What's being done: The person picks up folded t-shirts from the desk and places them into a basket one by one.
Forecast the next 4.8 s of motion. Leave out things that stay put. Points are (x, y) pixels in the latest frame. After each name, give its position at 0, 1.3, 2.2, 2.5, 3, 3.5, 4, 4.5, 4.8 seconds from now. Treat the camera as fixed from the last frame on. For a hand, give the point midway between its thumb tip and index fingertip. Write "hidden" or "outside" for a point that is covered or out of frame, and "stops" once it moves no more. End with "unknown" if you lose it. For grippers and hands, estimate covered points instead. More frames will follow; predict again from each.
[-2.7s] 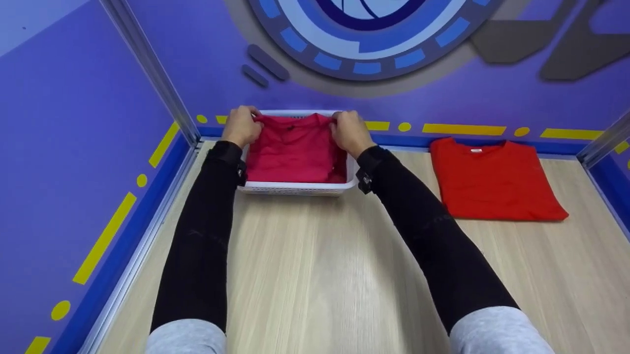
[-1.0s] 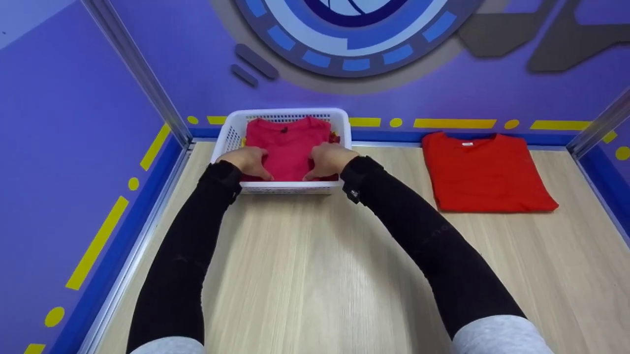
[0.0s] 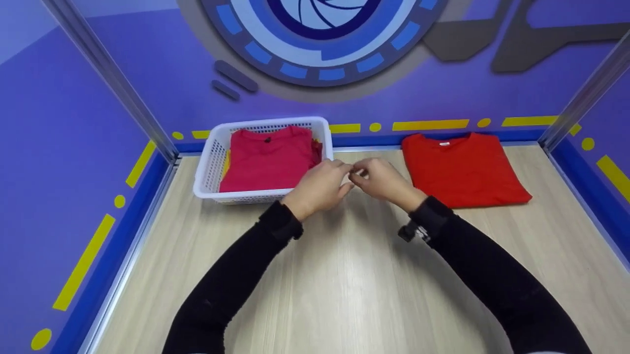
folded bright red t-shirt: (464, 171) (449, 173) (379, 185) (377, 184) (376, 185) (377, 193) (376, 210) (375, 224) (374, 231)
left hand: (355, 180) (366, 223) (363, 197) (361, 196) (362, 186) (362, 196) (361, 211) (359, 225) (358, 232)
right hand: (353, 179) (437, 185) (369, 197) (378, 189) (391, 179) (392, 188) (392, 202) (393, 216) (392, 223)

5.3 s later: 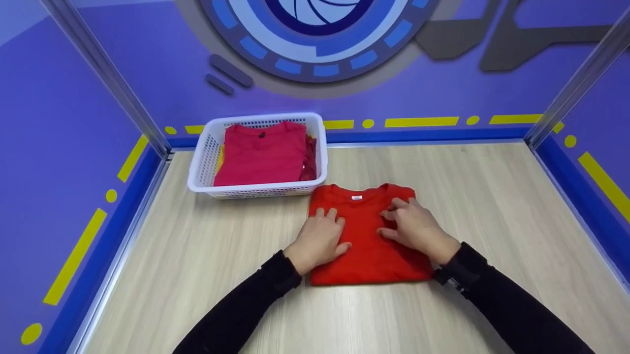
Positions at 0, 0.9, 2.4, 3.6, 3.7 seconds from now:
folded bright red t-shirt: (366, 235) (367, 237) (366, 232) (296, 179) (284, 179)
left hand: (349, 236) (330, 200) (324, 197) (248, 155) (236, 155)
right hand: (384, 227) (394, 194) (409, 194) (342, 154) (329, 154)

